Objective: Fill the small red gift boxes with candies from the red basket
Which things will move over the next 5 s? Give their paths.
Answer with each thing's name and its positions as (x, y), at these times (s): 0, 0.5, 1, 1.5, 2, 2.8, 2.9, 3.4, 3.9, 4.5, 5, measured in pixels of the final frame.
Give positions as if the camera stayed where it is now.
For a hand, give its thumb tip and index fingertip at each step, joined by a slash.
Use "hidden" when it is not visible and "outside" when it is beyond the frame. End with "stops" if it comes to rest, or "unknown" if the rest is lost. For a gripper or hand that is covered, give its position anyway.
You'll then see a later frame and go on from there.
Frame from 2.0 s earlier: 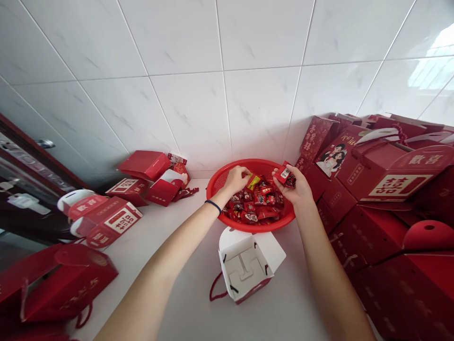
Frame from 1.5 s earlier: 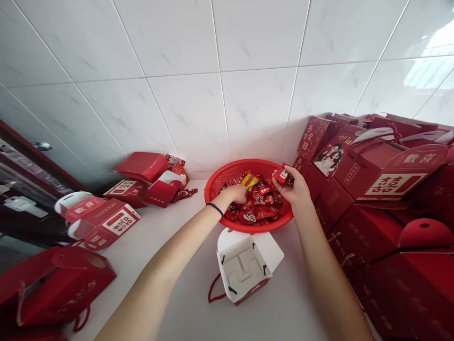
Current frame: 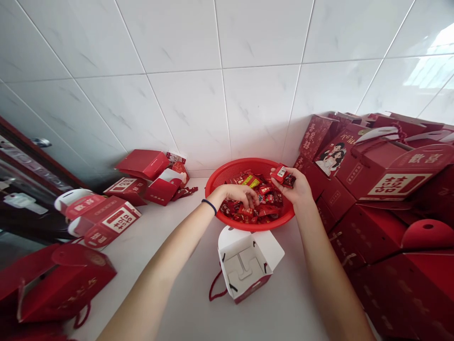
handful of red wrapped candies: (284, 176) (284, 176) (284, 178) (284, 178) (284, 177) (284, 180) (283, 185) (255, 236) (248, 236) (236, 277) (236, 286)
red candy with white lettering: hidden hidden hidden hidden hidden (247, 178) (246, 188) (234, 233) hidden hidden hidden
left hand: (247, 209)/(257, 210) (247, 201)/(256, 199) (239, 197)/(242, 199) (236, 191)/(238, 192) (236, 201)/(235, 193) (257, 182)/(253, 179) (256, 191)/(251, 185) (236, 247)/(246, 236) (218, 273)/(233, 242) (219, 271)/(232, 242) (218, 273)/(236, 238)
right hand: (284, 170)/(282, 166) (285, 169)/(282, 165) (282, 170)/(283, 168) (281, 171)/(284, 169) (281, 171)/(283, 169) (276, 173)/(278, 170) (273, 179)/(273, 176) (247, 241)/(247, 224) (236, 257)/(233, 246) (226, 237)/(239, 243) (241, 262)/(234, 240)

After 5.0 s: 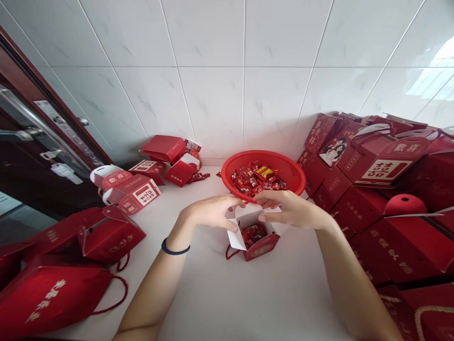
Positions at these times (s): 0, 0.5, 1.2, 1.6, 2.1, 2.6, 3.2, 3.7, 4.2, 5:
small red gift box with cord handles: (256, 236) (258, 237) (260, 242) (260, 242) (260, 238) (261, 233) (269, 237) (275, 234) (452, 204) (404, 177)
left hand: (237, 229)/(250, 208) (237, 252)/(249, 219) (253, 235)/(254, 228) (263, 242)/(253, 232) (259, 235)/(253, 224) (258, 230)/(262, 215) (278, 225)/(286, 199) (294, 252)/(304, 213) (294, 240)/(303, 230) (361, 214)/(362, 197)
right hand: (259, 217)/(251, 205) (273, 239)/(280, 226) (274, 245)/(271, 226) (270, 236)/(269, 216) (283, 220)/(287, 228) (266, 223)/(264, 220) (269, 218)/(270, 212) (282, 216)/(277, 217) outside (425, 129)/(421, 134)

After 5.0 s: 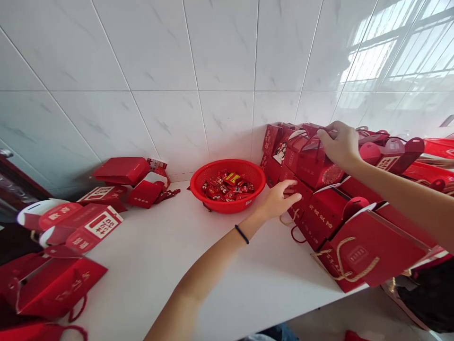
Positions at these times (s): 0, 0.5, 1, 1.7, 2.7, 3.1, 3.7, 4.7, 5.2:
small red gift box with rounded flaps: (148, 190) (148, 190) (148, 190) (148, 190) (155, 192) (222, 252) (235, 247) (229, 233) (229, 235)
right hand: (319, 133)/(319, 136) (322, 135)/(331, 138) (341, 211)/(332, 191) (242, 279)/(235, 283) (234, 244)/(236, 249) (237, 232)/(231, 208) (242, 227)/(253, 232) (246, 224)/(243, 211) (242, 175)/(242, 176)

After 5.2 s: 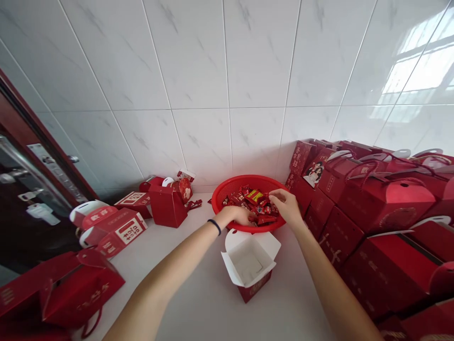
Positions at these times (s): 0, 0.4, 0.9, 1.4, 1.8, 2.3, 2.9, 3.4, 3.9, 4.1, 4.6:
bunch of red and yellow candy packets: hidden (260, 211) (263, 195) (265, 190) (265, 190) (265, 190) (269, 188) (271, 190) (267, 191) (268, 191) (277, 187)
left hand: (254, 229)/(259, 220) (261, 228)/(262, 220) (255, 190)/(253, 189) (251, 183)/(254, 188) (251, 194)/(253, 183) (254, 197)/(253, 186) (256, 187)/(253, 185) (255, 186)/(251, 187) (261, 194)/(258, 190) (261, 195)/(259, 192) (254, 217)/(261, 216)
right hand: (269, 196)/(268, 197) (260, 221)/(258, 212) (259, 199)/(260, 202) (265, 186)/(267, 192) (267, 184)/(267, 189) (268, 184)/(268, 187) (268, 186)/(270, 186) (271, 185)/(271, 184) (266, 188)/(265, 186) (265, 188)/(264, 186) (278, 182)/(279, 182)

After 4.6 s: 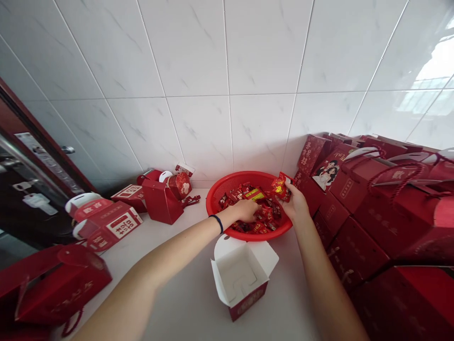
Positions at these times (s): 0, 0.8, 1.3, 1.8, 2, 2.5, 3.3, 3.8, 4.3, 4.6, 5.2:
bunch of red and yellow candy packets: (281, 188) (282, 186) (271, 189) (274, 188) (275, 188) (279, 186) (282, 185) (267, 194) (255, 208) (252, 214) (266, 203)
small red wrapped candy: hidden hidden hidden hidden hidden hidden hidden (237, 203) (225, 218) (223, 225) (229, 222)
red candy with round white label: hidden hidden hidden hidden hidden hidden hidden (258, 199) (257, 202) (256, 205) (254, 211)
left hand: (253, 219)/(261, 218) (268, 213)/(270, 213) (263, 190)/(258, 195) (256, 210)/(260, 214) (250, 233)/(256, 238) (253, 212)/(264, 213) (266, 212)/(267, 216) (244, 206)/(246, 196) (239, 214)/(243, 204) (242, 222)/(249, 214) (242, 226)/(246, 207)
right hand: (282, 182)/(283, 182) (283, 182)/(284, 180) (273, 187)/(272, 181) (277, 183)/(280, 180) (277, 184)/(280, 180) (283, 182)/(285, 180) (286, 181)/(286, 177) (272, 187)/(268, 183) (256, 207)/(251, 200) (251, 215)/(247, 211) (266, 200)/(262, 194)

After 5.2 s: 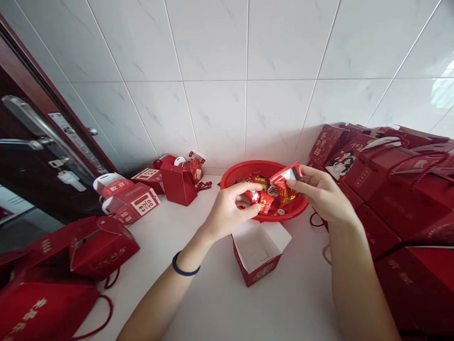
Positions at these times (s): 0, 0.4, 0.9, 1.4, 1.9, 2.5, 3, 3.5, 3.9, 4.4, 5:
bunch of red and yellow candy packets: (285, 184) (305, 177) (300, 178) (299, 178) (298, 180) (291, 176) (276, 185) (273, 186) stops
red candy packet with gold print: (263, 202) (257, 245) (252, 263) stops
small red wrapped candy: (253, 197) (255, 235) (254, 245) (261, 241) (251, 250) stops
red candy with round white label: (273, 190) (289, 183) (286, 186) (285, 186) (282, 189) (263, 191) stops
left hand: (261, 204)/(264, 188) (251, 241)/(269, 239) (247, 253)/(264, 250) (250, 244)/(267, 243) (269, 213)/(268, 204) (259, 194)/(256, 206) (255, 193)/(251, 207) (254, 191)/(252, 203) (255, 192)/(252, 204) (263, 199)/(261, 200) (260, 199)/(259, 203)
right hand: (286, 180)/(281, 176) (306, 173)/(305, 170) (300, 175)/(298, 172) (299, 175)/(298, 173) (298, 177)/(294, 175) (291, 172)/(288, 170) (279, 181)/(273, 185) (273, 184)/(276, 197) (270, 186)/(271, 197) (271, 181)/(272, 193) (268, 185)/(272, 196)

